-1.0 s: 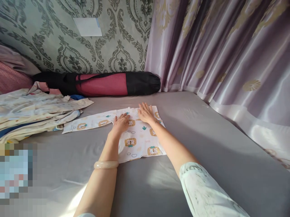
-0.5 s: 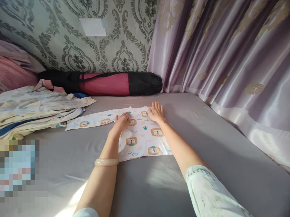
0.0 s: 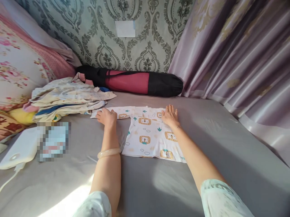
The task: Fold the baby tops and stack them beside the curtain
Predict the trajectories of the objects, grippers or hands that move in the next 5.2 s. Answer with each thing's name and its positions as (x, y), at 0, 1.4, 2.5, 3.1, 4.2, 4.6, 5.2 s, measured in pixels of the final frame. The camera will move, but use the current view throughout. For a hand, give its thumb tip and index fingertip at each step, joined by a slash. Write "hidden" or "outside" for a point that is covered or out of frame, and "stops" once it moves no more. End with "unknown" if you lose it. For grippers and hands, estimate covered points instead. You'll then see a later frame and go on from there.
left hand: (112, 111)/(107, 110) (104, 98)/(100, 95) (145, 96)/(145, 88) (133, 107)/(135, 104) (133, 111)/(131, 110) (135, 114)/(135, 115) (133, 110)/(133, 109)
right hand: (163, 111)/(167, 106) (132, 113)/(133, 111) (160, 105)/(152, 107) (167, 107)/(162, 107) (173, 113)/(174, 110) (172, 114)/(173, 110) (170, 114)/(171, 109)

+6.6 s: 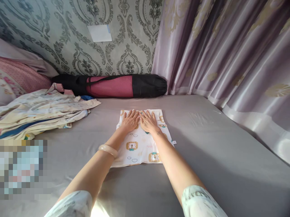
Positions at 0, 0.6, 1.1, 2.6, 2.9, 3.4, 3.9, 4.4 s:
left hand: (138, 117)/(138, 111) (135, 116)/(131, 111) (133, 116)/(129, 111) (137, 121)/(136, 114) (140, 127)/(139, 119) (130, 127)/(129, 118) (139, 154)/(140, 137) (120, 169)/(124, 156)
right hand: (141, 117)/(139, 112) (145, 115)/(147, 109) (147, 114)/(150, 109) (145, 121)/(142, 115) (143, 126)/(140, 119) (154, 125)/(153, 117) (145, 152)/(141, 139) (164, 170)/(153, 160)

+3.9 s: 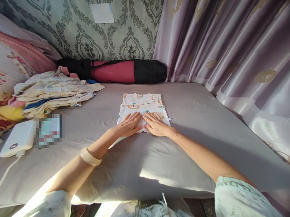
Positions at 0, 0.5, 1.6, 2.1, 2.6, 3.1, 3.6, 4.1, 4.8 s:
white baby top with lion print: (142, 113) (142, 113) (143, 113) (143, 113) (143, 108) (144, 105) stops
left hand: (141, 126)/(141, 115) (126, 135)/(128, 128) (119, 128)/(126, 125) (114, 128)/(123, 124) (120, 108)/(120, 109) (122, 97)/(123, 97) (125, 94)/(124, 95) (124, 96)/(122, 97) (140, 102)/(140, 97)
right hand: (145, 125)/(142, 116) (160, 136)/(152, 130) (170, 127)/(160, 124) (175, 126)/(166, 125) (169, 109)/(165, 109) (165, 99)/(163, 99) (163, 95)/(164, 96) (164, 97)/(164, 98) (142, 102)/(140, 97)

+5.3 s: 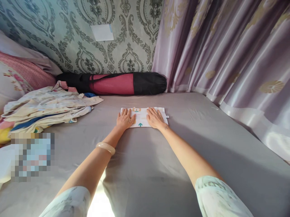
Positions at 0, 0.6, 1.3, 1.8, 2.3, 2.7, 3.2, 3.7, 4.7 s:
left hand: (135, 115)/(130, 109) (130, 116)/(125, 110) (133, 116)/(130, 110) (140, 116)/(138, 110) (140, 116)/(139, 110) (140, 116)/(140, 111) (131, 117)/(129, 113) (126, 116)/(126, 111) (107, 111)/(114, 110)
right hand: (147, 115)/(147, 110) (155, 114)/(158, 109) (151, 114)/(152, 108) (146, 114)/(147, 108) (145, 114)/(146, 109) (142, 115)/(142, 110) (138, 114)/(138, 108) (135, 115)/(137, 109) (120, 116)/(122, 109)

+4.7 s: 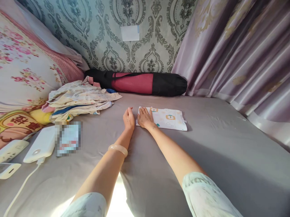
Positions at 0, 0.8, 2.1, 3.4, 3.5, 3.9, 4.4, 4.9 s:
left hand: (128, 108)/(133, 108) (144, 116)/(147, 111) (149, 118)/(146, 112) (149, 117)/(145, 111) (149, 118)/(145, 111) (152, 115)/(148, 112) (158, 116)/(157, 110) (147, 109)/(147, 109)
right hand: (138, 114)/(140, 108) (147, 115)/(147, 109) (160, 114)/(162, 109) (172, 115)/(175, 111) (172, 115)/(175, 111) (165, 115)/(166, 110) (164, 116)/(164, 111) (174, 112)/(173, 110)

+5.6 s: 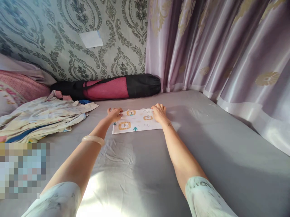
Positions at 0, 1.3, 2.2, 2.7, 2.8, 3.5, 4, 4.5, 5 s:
white baby top with lion print: (137, 119) (132, 110) (135, 129) stops
left hand: (121, 114)/(123, 113) (104, 113)/(109, 110) (119, 129)/(121, 126) (135, 128)/(132, 121) (135, 128)/(133, 121) (127, 123)/(127, 118) (128, 124)/(128, 118) (133, 123)/(133, 118) (134, 125)/(133, 119)
right hand: (155, 111)/(151, 110) (161, 110)/(155, 107) (150, 125)/(146, 123) (138, 127)/(137, 120) (138, 127)/(137, 120) (131, 125)/(132, 117) (130, 126)/(130, 119) (137, 124)/(137, 118) (137, 125)/(137, 119)

